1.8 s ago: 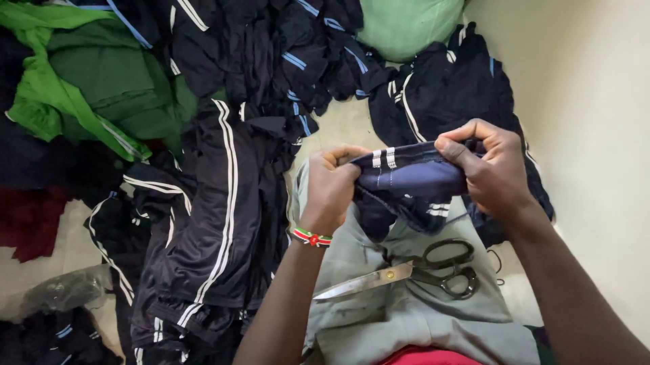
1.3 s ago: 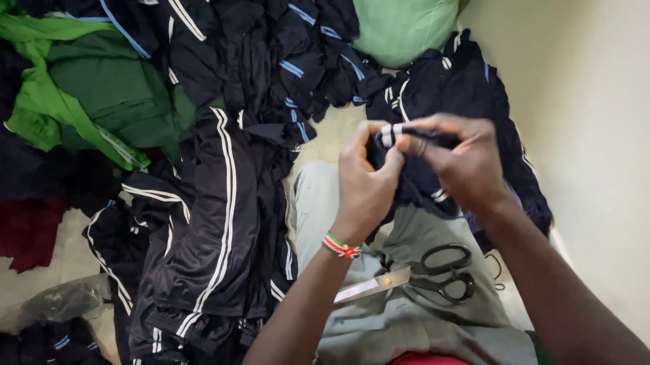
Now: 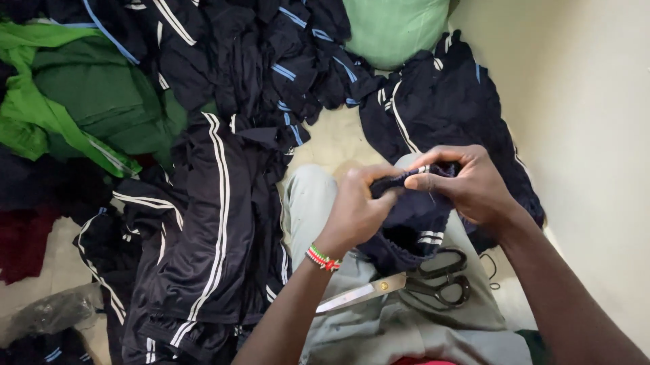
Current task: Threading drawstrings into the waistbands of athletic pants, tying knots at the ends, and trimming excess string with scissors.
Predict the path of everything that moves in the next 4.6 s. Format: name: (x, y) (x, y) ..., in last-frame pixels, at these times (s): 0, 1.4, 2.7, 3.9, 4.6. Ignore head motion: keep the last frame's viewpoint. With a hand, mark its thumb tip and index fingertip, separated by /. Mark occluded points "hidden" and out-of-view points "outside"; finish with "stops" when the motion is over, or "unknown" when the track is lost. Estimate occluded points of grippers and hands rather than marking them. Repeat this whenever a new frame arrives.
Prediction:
navy track pants with white stripes: (408, 218) (413, 201) (410, 198) (410, 217) (365, 180)
left hand: (397, 196)/(407, 178) (371, 183)/(368, 208) (399, 176)/(397, 170) (385, 218)/(397, 194) (389, 153)/(372, 140)
right hand: (412, 190)/(414, 175) (486, 154)/(482, 160) (406, 177)/(403, 163) (419, 180)/(430, 185) (378, 175)/(361, 177)

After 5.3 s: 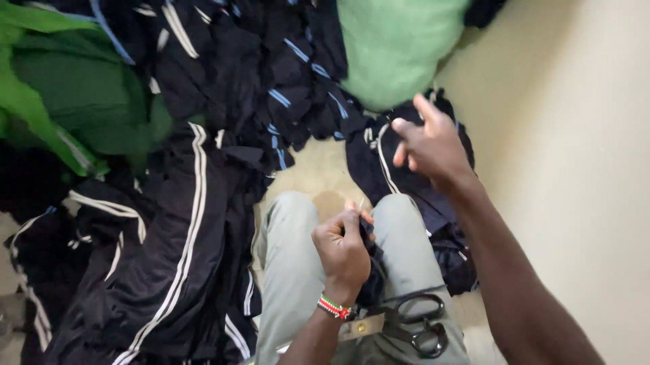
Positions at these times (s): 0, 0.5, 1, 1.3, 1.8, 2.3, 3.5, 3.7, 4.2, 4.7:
navy track pants with white stripes: (372, 262) (380, 258) (399, 240) (416, 228) (407, 241) (309, 234) (421, 248) (406, 267) (386, 235) (413, 264)
long metal threading needle: (362, 205) (378, 205) (414, 190) (450, 183) (485, 177) hidden hidden hidden (469, 227) (450, 184)
dark drawstring cord: hidden hidden hidden hidden (430, 283) (384, 272) (366, 204) hidden hidden hidden
left hand: (354, 208)/(373, 228) (367, 206)/(386, 235) (392, 188)/(378, 179) (413, 233)/(404, 221) (424, 259)/(404, 269) (236, 210)/(241, 238) (349, 200)/(360, 187) (378, 225)/(393, 171) (297, 186)/(302, 177) (274, 209)/(270, 208)
right hand: (400, 127)/(418, 99) (411, 141)/(429, 109) (404, 190)/(383, 214) (438, 189)/(418, 188) (479, 177)/(476, 193) (616, 219)/(606, 221) (471, 232)/(479, 209) (421, 245)/(453, 236) (458, 257)/(454, 252) (565, 354)/(565, 313)

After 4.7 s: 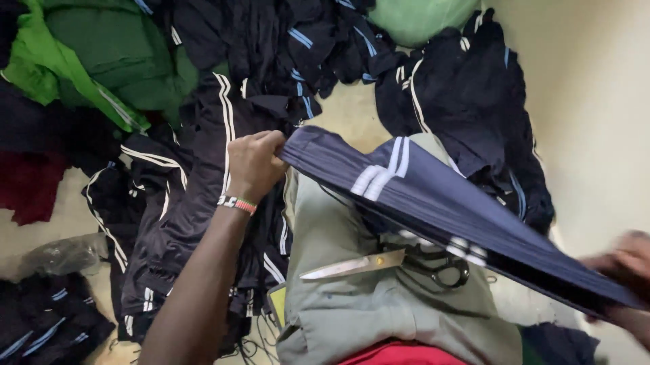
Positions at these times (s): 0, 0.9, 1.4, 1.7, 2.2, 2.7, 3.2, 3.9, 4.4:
navy track pants with white stripes: (427, 208) (421, 174) (421, 161) (420, 167) (410, 147) (388, 159) stops
black-handled scissors: (396, 260) (396, 260) (396, 260) (396, 260) (396, 260) (375, 253) (385, 245) (306, 231) (373, 277)
long metal threading needle: (475, 124) (447, 51) (459, 40) (466, 34) (450, 91) (432, 151) (414, 213) hidden hidden
dark drawstring cord: hidden (413, 188) (418, 176) (428, 191) (368, 169) (318, 215) (299, 235) (292, 257) (367, 235)
left hand: (282, 151)/(279, 150) (381, 151)/(389, 164) (398, 136)/(400, 163) (399, 165)/(395, 164) (377, 143)/(388, 145) (272, 177)/(289, 181) (238, 212)/(247, 218) (257, 235)/(266, 247) (333, 190)/(343, 204)
right hand: (590, 304)/(596, 263) (441, 59)/(442, 81) (463, 34)/(452, 51) (458, 38)/(465, 24) (431, 159)/(461, 153) (437, 280)/(412, 259) (448, 278)/(425, 243) (324, 266)/(338, 222) (419, 294)/(411, 272)

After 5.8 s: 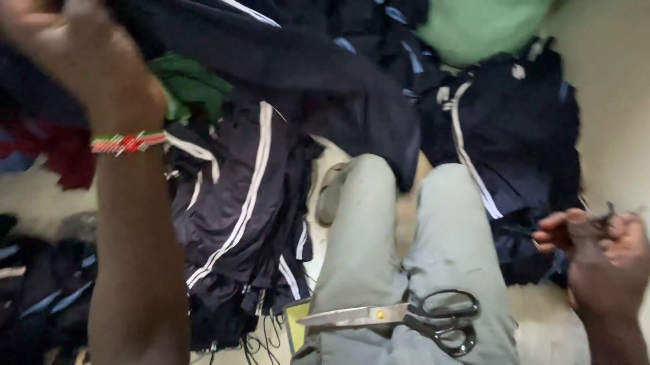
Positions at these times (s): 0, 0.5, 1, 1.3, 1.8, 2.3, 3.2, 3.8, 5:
navy track pants with white stripes: (295, 71) (223, 193) (239, 162) stops
long metal threading needle: hidden hidden hidden outside outside (583, 290) (627, 266) (604, 267) outside
dark drawstring cord: (604, 215) (615, 271) (624, 319) outside (623, 346) (596, 333) (581, 328) (574, 328) (594, 320)
left hand: outside (197, 262)/(188, 265) (519, 283)/(534, 268) outside (617, 285)/(605, 275) (612, 269)/(630, 260) (608, 275)/(595, 260) (603, 274)/(590, 259) (595, 293)/(603, 290)

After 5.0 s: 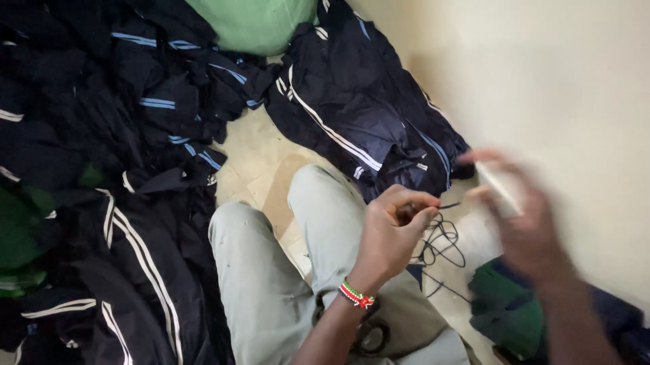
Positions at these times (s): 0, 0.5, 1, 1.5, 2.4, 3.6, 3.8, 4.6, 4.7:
navy track pants with white stripes: (355, 132) (366, 137) (348, 137) (262, 156) (309, 262) (315, 269) (312, 305) (290, 311) (291, 313)
long metal threading needle: (498, 188) (451, 137) (358, 96) (350, 99) (321, 109) (321, 96) (277, 129) (315, 231) (311, 247)
dark drawstring cord: (442, 231) (435, 232) (421, 245) (464, 153) (399, 301) (402, 301) (393, 310) (385, 305) (383, 306)
left hand: (430, 210)/(432, 204) (336, 198)/(338, 193) (320, 175)/(311, 142) (233, 147)/(225, 120) (259, 295)/(266, 225) (219, 322)/(220, 258) (280, 305)/(274, 254) (273, 303)/(286, 241) (277, 309)/(291, 243)
right hand: (479, 187)/(475, 173) (420, 156)/(423, 152) (357, 132)/(363, 131) (508, 92)/(507, 99) (343, 191)/(333, 170) (372, 195)/(364, 168) (341, 209)/(324, 183) (341, 219)/(387, 246) (337, 234)/(381, 255)

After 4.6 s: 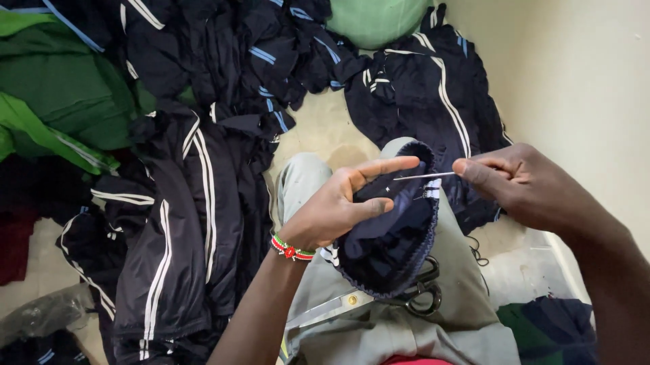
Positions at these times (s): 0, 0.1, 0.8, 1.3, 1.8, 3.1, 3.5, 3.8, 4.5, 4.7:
navy track pants with white stripes: (388, 231) (389, 233) (386, 232) (393, 223) (399, 211) (399, 217) (395, 201) (401, 207) (403, 216) (398, 216)
long metal threading needle: (429, 175) (419, 188) hidden hidden hidden hidden hidden hidden hidden hidden
left hand: (387, 213)/(416, 166) (391, 218)/(419, 170) (388, 201)/(391, 171) (383, 202)/(378, 190) (354, 202)/(373, 185) (392, 181)/(391, 176) (352, 187)/(367, 169) (394, 187)/(393, 179) (393, 197)/(391, 190) (404, 189)/(399, 188)
right hand: (459, 170)/(495, 204) (452, 181)/(485, 212) (402, 182)/(393, 173) (401, 188)/(410, 181) (411, 182)/(426, 178) (387, 182)/(388, 165) (427, 161)/(424, 168) (384, 187)/(383, 168) (401, 178)/(410, 182) (402, 160)/(400, 180)

